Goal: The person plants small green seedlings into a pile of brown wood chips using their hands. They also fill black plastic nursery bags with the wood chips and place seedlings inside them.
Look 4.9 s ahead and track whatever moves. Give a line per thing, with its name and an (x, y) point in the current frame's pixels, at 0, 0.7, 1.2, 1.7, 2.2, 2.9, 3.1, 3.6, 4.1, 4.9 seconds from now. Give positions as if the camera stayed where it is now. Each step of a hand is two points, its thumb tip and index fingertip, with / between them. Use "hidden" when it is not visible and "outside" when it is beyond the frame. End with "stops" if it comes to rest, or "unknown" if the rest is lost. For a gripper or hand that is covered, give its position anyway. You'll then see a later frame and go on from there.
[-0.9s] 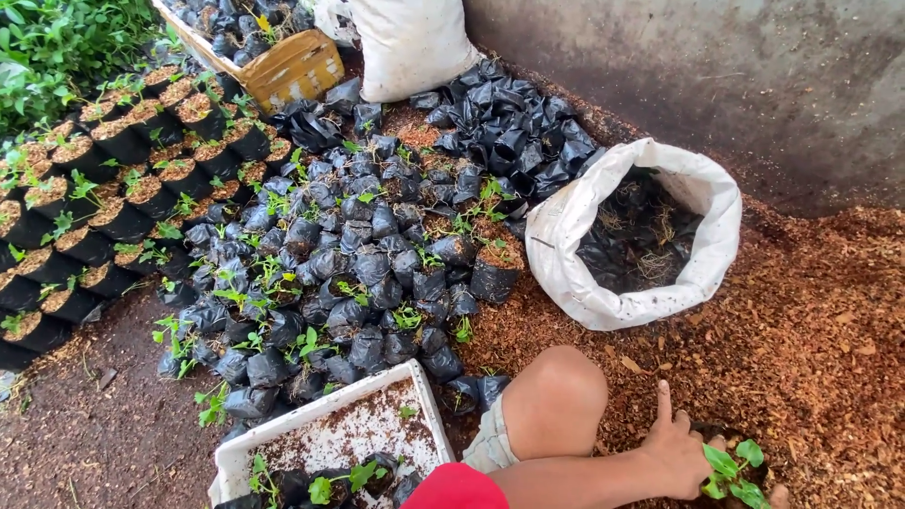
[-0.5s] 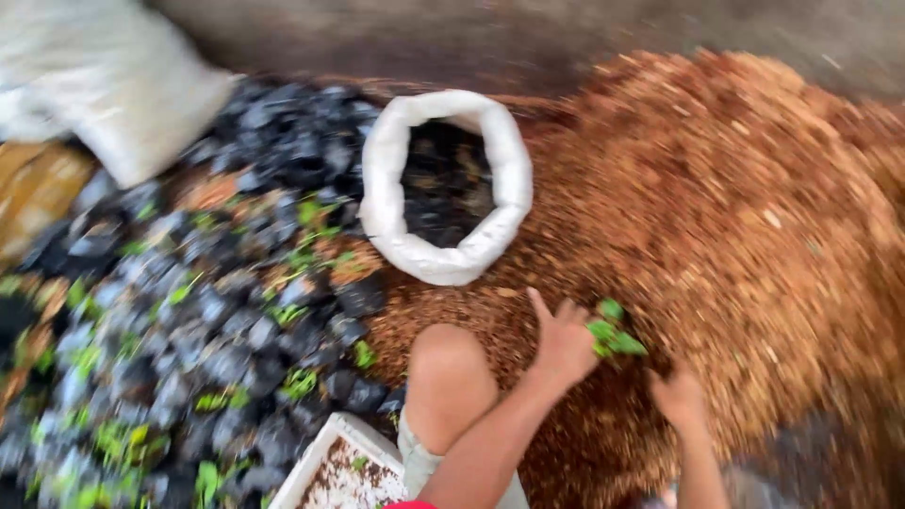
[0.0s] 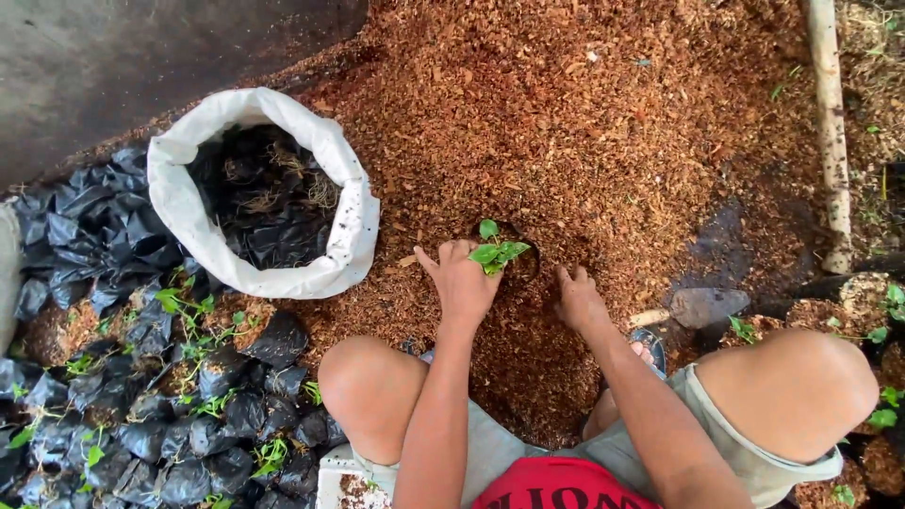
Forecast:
right hand: (554, 309)/(559, 270) (523, 266)/(530, 253) (498, 319)/(499, 301) (497, 294)/(503, 286) (516, 290)/(517, 280) (533, 264)/(521, 246) (559, 275)/(570, 253) (547, 313)/(557, 286) (548, 289)/(547, 268) (522, 263)/(518, 251)

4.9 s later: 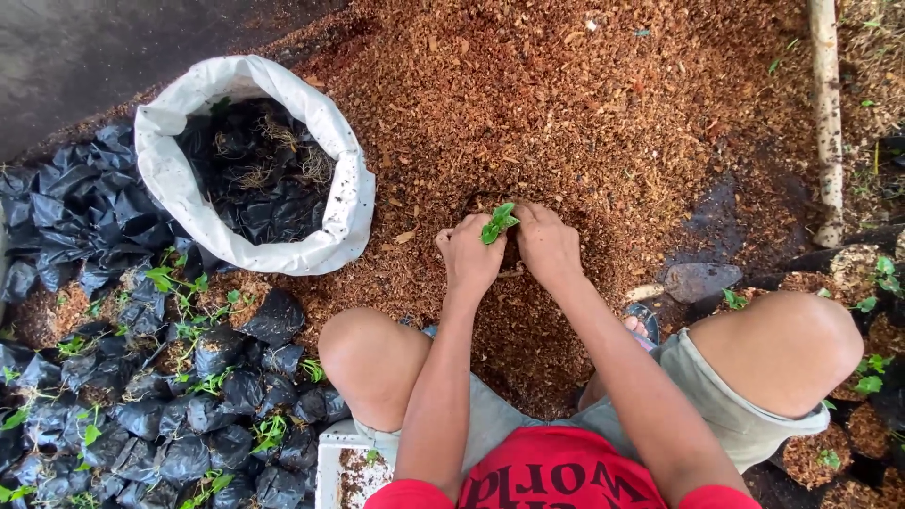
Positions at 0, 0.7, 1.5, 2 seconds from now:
left hand: (501, 234)/(499, 233) (489, 252)/(475, 213) (493, 279)/(491, 264) (505, 270)/(510, 264)
right hand: (523, 226)/(520, 215) (536, 246)/(528, 221) (531, 268)/(527, 257) (532, 261)/(528, 251)

